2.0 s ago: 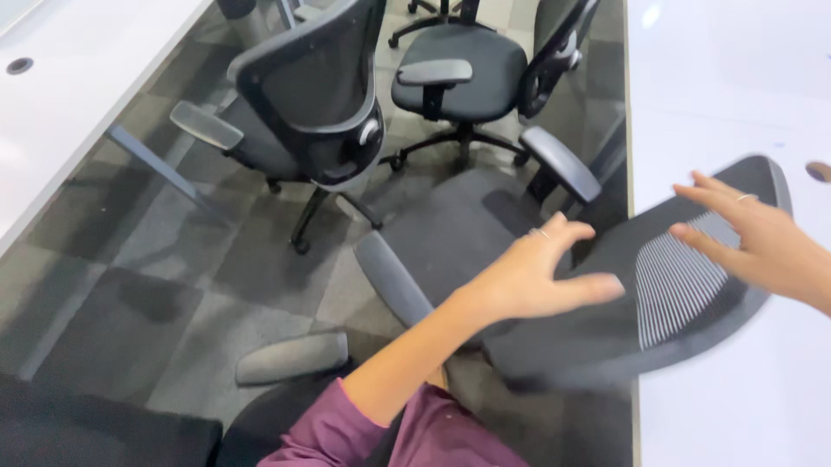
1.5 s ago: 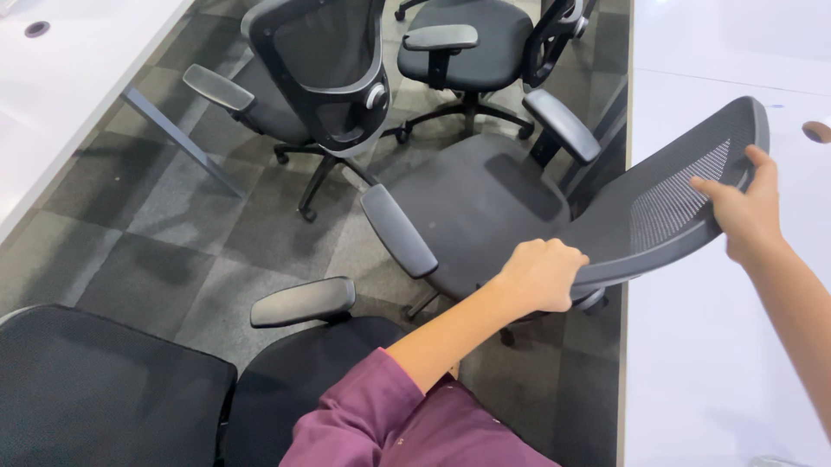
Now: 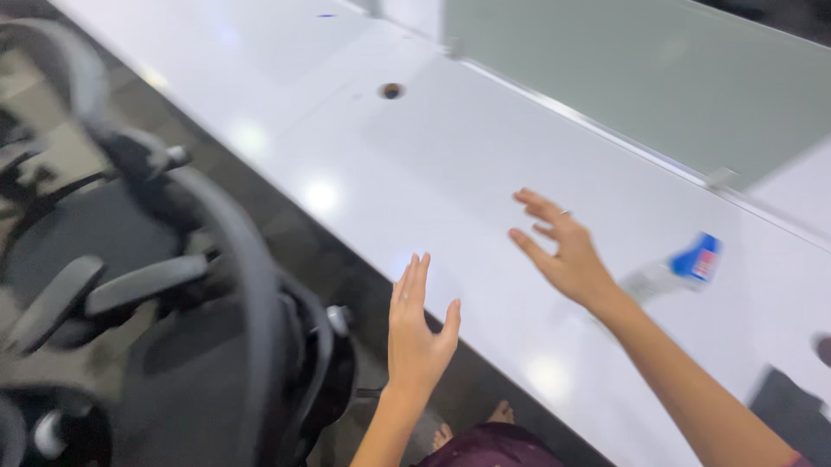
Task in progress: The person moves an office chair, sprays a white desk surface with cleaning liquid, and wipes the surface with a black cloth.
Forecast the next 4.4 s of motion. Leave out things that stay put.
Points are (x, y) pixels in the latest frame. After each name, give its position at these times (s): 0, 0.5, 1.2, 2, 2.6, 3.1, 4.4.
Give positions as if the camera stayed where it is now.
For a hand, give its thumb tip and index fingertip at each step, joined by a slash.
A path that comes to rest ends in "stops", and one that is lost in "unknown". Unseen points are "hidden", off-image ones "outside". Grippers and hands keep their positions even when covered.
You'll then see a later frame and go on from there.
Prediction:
clear spray bottle with blue nozzle: (656, 279) (656, 279) (766, 151) (780, 174) (758, 180) (811, 138) outside
left hand: (454, 304)/(425, 257) (574, 269)/(549, 211) (686, 220)/(671, 174) (682, 233)/(691, 199) (642, 240)/(663, 220) (582, 224)/(577, 175) (575, 230)/(568, 181)
right hand: (513, 233)/(518, 194) (741, 231)/(766, 211) (646, 323)/(692, 288) (725, 291)/(767, 272) (684, 202)/(682, 180) (695, 198)/(699, 185) (813, 250)/(830, 238)

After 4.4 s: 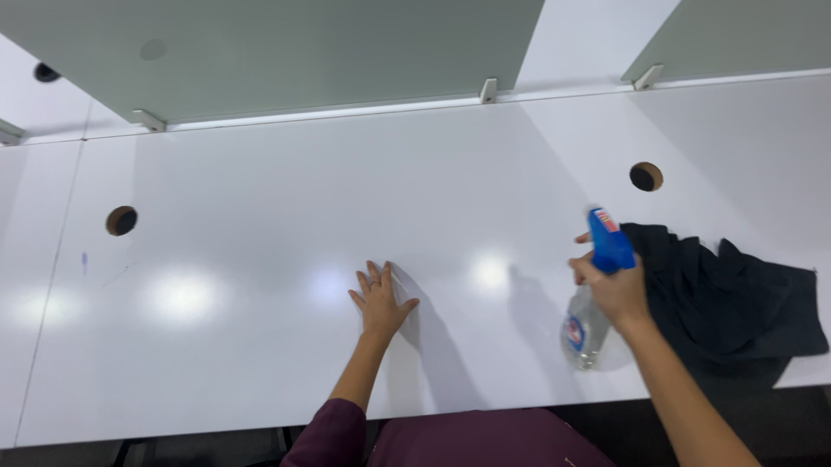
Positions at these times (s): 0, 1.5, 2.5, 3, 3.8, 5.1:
clear spray bottle with blue nozzle: (593, 298) (588, 272) (597, 371) (570, 371) (496, 292) (97, 273)
left hand: (417, 304)/(385, 264) (436, 271)/(414, 248) (402, 281)/(383, 259) (377, 288)/(358, 267) (326, 284)/(307, 267) (170, 257)/(140, 264)
right hand: (574, 262)/(578, 245) (545, 234)/(536, 209) (548, 330)/(545, 319) (536, 327)/(535, 318) (469, 257)/(474, 255) (311, 235)/(322, 194)

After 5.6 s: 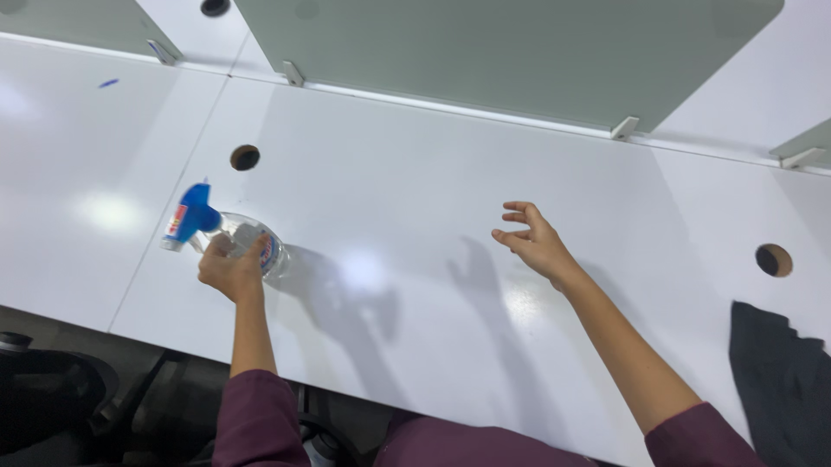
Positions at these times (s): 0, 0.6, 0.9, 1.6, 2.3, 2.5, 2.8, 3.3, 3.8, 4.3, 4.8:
clear spray bottle with blue nozzle: (234, 236) (244, 241) (251, 245) stops
black cloth: (786, 387) (786, 387) (786, 387) (822, 420) (760, 376) (743, 358) (715, 320) (690, 258) (685, 243) (629, 220) (600, 206)
left hand: (267, 236)/(235, 241) (297, 254)/(244, 272) (419, 279)/(377, 261) (524, 291)/(506, 263) (462, 285)/(449, 265) (453, 244)/(442, 224) (431, 179)/(425, 160) (429, 160)/(419, 143) (437, 161)/(426, 144) (448, 161)/(437, 144) (444, 156)/(435, 142)
right hand: (494, 231)/(506, 207) (495, 235)/(506, 215) (522, 252)/(532, 232) (732, 373)/(741, 345) (614, 340)/(612, 300) (596, 327)/(604, 280) (588, 281)/(605, 236) (618, 195)/(631, 175) (627, 165)/(656, 153) (533, 153)/(555, 132) (507, 156)/(521, 132)

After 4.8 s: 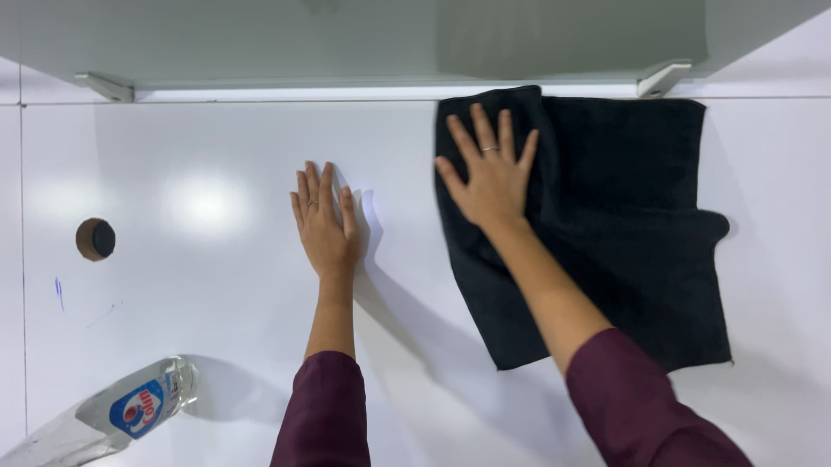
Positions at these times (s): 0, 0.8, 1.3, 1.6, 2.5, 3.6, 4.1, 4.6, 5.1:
black cloth: (587, 227) (687, 237) (576, 227) (561, 273) (699, 258) (503, 304) (487, 241) (489, 304) (529, 375)
left hand: (343, 188)/(328, 164) (336, 188)/(318, 162) (354, 190)/(337, 165) (354, 192)/(337, 167) (340, 172)/(326, 149) (347, 174)/(326, 151) (359, 187)/(340, 164) (358, 178)/(336, 154) (342, 209)/(344, 183)
right hand: (438, 161)/(451, 117) (630, 135)/(668, 107) (434, 145)/(447, 102) (415, 255)/(419, 212) (627, 235)/(654, 197) (399, 250)/(408, 205) (406, 142)/(426, 99) (400, 273)/(414, 230) (406, 330)/(416, 288)

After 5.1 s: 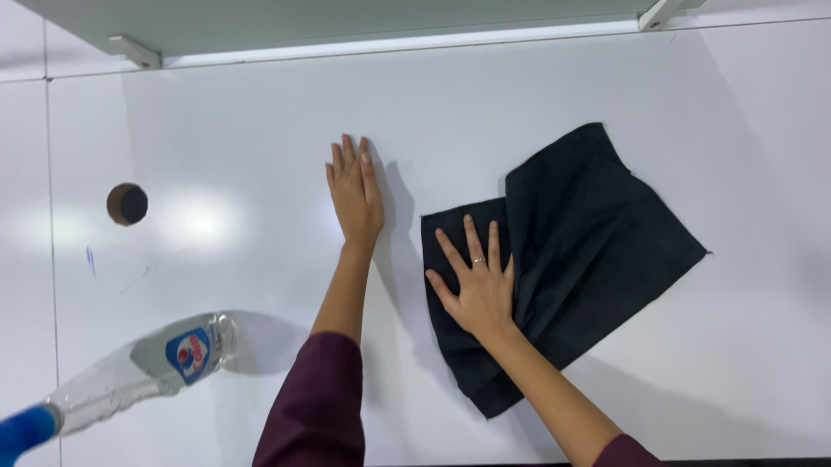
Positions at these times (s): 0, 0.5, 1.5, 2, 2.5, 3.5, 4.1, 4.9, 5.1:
black cloth: (556, 266) (630, 276) (697, 339) (599, 347) (588, 346) (582, 372) (658, 348) (626, 348) (583, 350)
left hand: (365, 160)/(364, 140) (358, 282)/(343, 251) (354, 290)/(348, 263) (358, 291)/(351, 262) (383, 282)/(373, 253) (385, 286)/(373, 258) (376, 284)/(365, 255) (383, 282)/(372, 253) (387, 281)/(376, 253)
right hand: (429, 274)/(437, 233) (553, 256)/(580, 219) (569, 289)/(594, 252) (453, 318)/(461, 277) (445, 334)/(449, 292) (443, 355)/(449, 313) (584, 300)/(610, 266) (501, 294)/(520, 255) (436, 321)/(449, 281)

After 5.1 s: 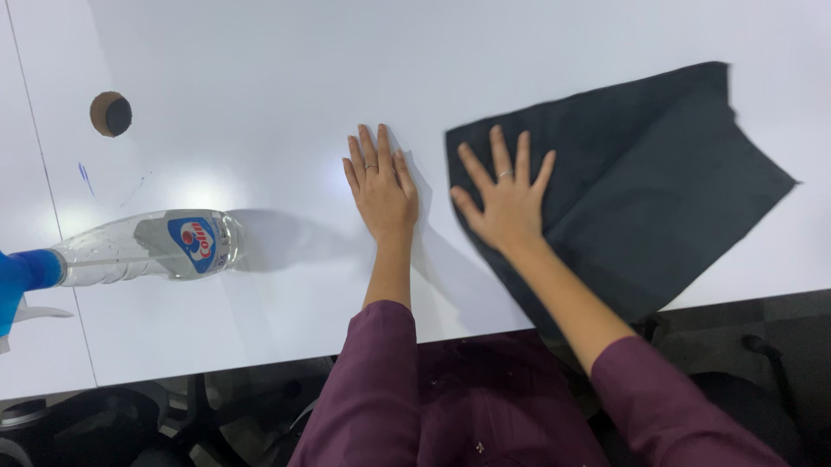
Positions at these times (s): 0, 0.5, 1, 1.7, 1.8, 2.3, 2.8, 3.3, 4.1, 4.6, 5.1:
black cloth: (617, 195) (635, 228) (764, 187) (698, 197) (664, 199) (616, 211) (597, 202) (588, 243) (563, 221) (573, 243) (737, 210)
left hand: (397, 154)/(381, 126) (390, 150)/(376, 122) (375, 146)/(363, 120) (390, 147)/(373, 122) (390, 147)/(373, 122) (387, 149)/(370, 124) (392, 151)/(375, 125) (394, 152)/(376, 124) (396, 156)/(380, 129) (394, 151)/(379, 125) (363, 144)/(350, 118)
right hand: (454, 193)/(464, 148) (497, 285)/(506, 237) (669, 225)/(687, 179) (562, 185)/(584, 140) (516, 191)/(533, 146) (526, 193)/(569, 150) (459, 212)/(483, 153) (462, 279)/(472, 234) (435, 211)/(441, 172) (465, 286)/(472, 241) (673, 199)/(715, 160)

